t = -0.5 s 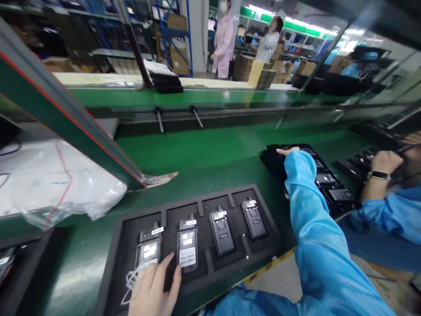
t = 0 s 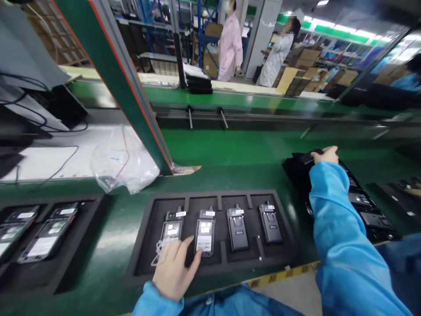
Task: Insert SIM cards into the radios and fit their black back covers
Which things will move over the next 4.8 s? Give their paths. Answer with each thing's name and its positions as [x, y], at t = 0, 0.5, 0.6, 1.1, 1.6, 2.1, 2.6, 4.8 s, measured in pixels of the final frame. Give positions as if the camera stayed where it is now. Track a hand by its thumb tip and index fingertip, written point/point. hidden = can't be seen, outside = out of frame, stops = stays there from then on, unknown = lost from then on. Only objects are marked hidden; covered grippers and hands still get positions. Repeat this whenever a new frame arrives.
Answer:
black two-way radio: [205, 233] [205, 231] [201, 227] [201, 230] [203, 229] [204, 228] [205, 229] [204, 223]
black back cover: hidden hidden [196, 237] [197, 235] [200, 233] [199, 233] [201, 236] [209, 226]
bunch of white rubber seals: [159, 252] [166, 244] [167, 244] [171, 243] [174, 239] [174, 239] [177, 232] [178, 216]
left hand: [196, 244]/[193, 234] [204, 256]/[193, 234] [205, 255]/[196, 234] [206, 256]/[196, 234] [206, 256]/[196, 235] [206, 255]/[196, 235] [203, 257]/[200, 223] [205, 226]/[190, 225]

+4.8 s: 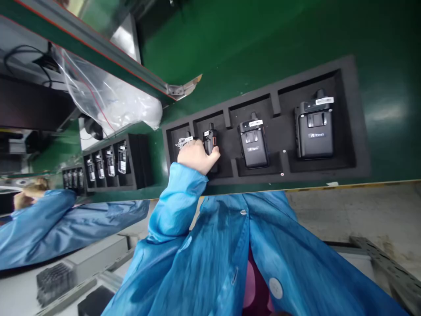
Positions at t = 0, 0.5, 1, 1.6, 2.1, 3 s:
black two-way radio: [211, 146] [215, 146] [197, 152] stops
black two-way radio: [185, 143] [185, 143] [185, 143] [190, 155] stops
black back cover: [209, 147] [210, 150] [178, 165] stops
black back cover: hidden hidden [184, 147] [182, 158] [188, 158] [188, 158]
bunch of white rubber seals: [184, 142] [184, 146] [157, 169] [172, 164] [172, 163] [166, 159]
left hand: [215, 148]/[203, 149] [226, 148]/[203, 148] [190, 174]/[178, 161] [193, 176]/[184, 167] [192, 175]/[183, 168] [192, 175]/[183, 152]

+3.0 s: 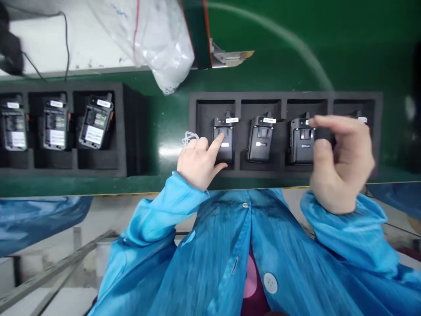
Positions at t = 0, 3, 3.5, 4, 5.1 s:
black foam tray: [56, 129] hidden [85, 135] [115, 155] [264, 135]
bunch of white rubber seals: [190, 138] hidden hidden hidden [253, 193]
right hand: [318, 145]/[314, 119] [149, 116]/[154, 92] [140, 117]/[146, 98] [183, 141]/[187, 120] [352, 94]/[359, 64]

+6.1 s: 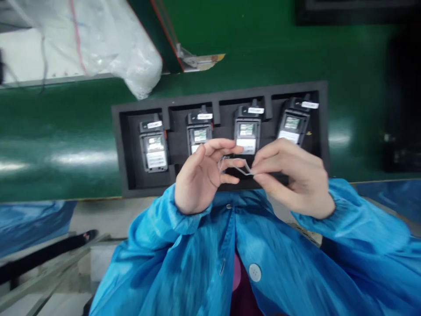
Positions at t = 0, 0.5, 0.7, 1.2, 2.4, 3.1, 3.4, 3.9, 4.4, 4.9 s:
bunch of white rubber seals: [222, 163] [231, 110] [241, 111] [264, 129] [265, 116] [264, 117] [265, 109] [257, 99] [242, 143] [193, 151]
white rectangular rubber seal: [245, 168] outside outside [345, 139] [298, 121] stops
white rectangular rubber seal: hidden hidden hidden hidden hidden hidden hidden hidden [249, 144] [232, 140]
left hand: [204, 141]/[232, 144] [265, 156]/[256, 145] [272, 152]/[257, 137] [288, 167]/[277, 156] [283, 146]/[293, 129] [285, 147]/[290, 128] [286, 143]/[291, 116] [287, 126]/[291, 124] [213, 121]/[220, 145] [182, 120]/[218, 125]
right hand: [257, 176]/[255, 176] outside outside [360, 135]/[357, 138] [308, 116]/[306, 118] [308, 143]/[305, 129] [303, 139]/[304, 118] [309, 139]/[308, 124] [250, 148]/[249, 140] [243, 146]/[235, 134]

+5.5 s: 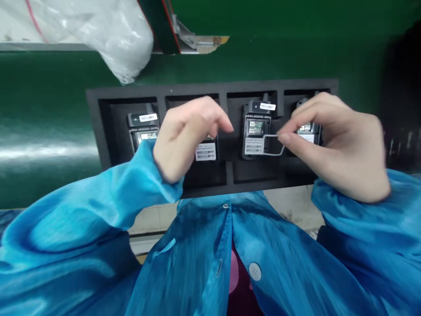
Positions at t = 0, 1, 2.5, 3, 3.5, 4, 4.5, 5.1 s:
bunch of white rubber seals: hidden [217, 114] [223, 104] [227, 115] [211, 124] [186, 137] [142, 160] [117, 177]
white rectangular rubber seal: [274, 145] [258, 123] [258, 124] [256, 127] stops
left hand: [218, 105]/[232, 129] [244, 160]/[252, 133] [254, 158]/[249, 124] [250, 165]/[248, 134] [162, 144]/[203, 151] [104, 113]/[160, 145] [73, 111]/[112, 152] [25, 129]/[123, 122]
right hand: [277, 134]/[280, 135] [263, 118]/[262, 120] [267, 143]/[265, 122] [267, 148]/[264, 134] [259, 140]/[257, 121] [258, 141]/[257, 121] [173, 158]/[170, 158] [149, 158]/[164, 158]

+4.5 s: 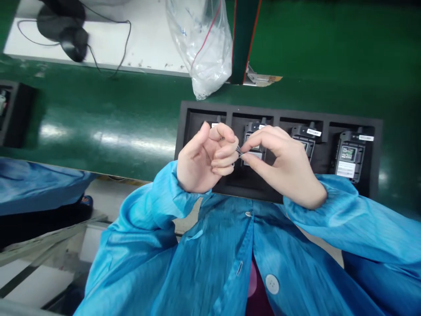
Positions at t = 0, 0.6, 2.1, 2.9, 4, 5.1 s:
bunch of white rubber seals: [237, 151] [229, 157] hidden [218, 142] [223, 141] [211, 123]
white rectangular rubber seal: [241, 154] [242, 149] [255, 160] [253, 143] stops
left hand: [208, 116]/[228, 142] [205, 122]/[240, 126] [210, 103]/[229, 128] [245, 172]/[247, 147] [249, 174]/[247, 147] [245, 162]/[245, 132]
right hand: [246, 155]/[245, 155] [232, 152]/[238, 155] [264, 156]/[266, 157] [262, 139]/[263, 139] [268, 161]/[262, 148] [266, 165]/[262, 152]

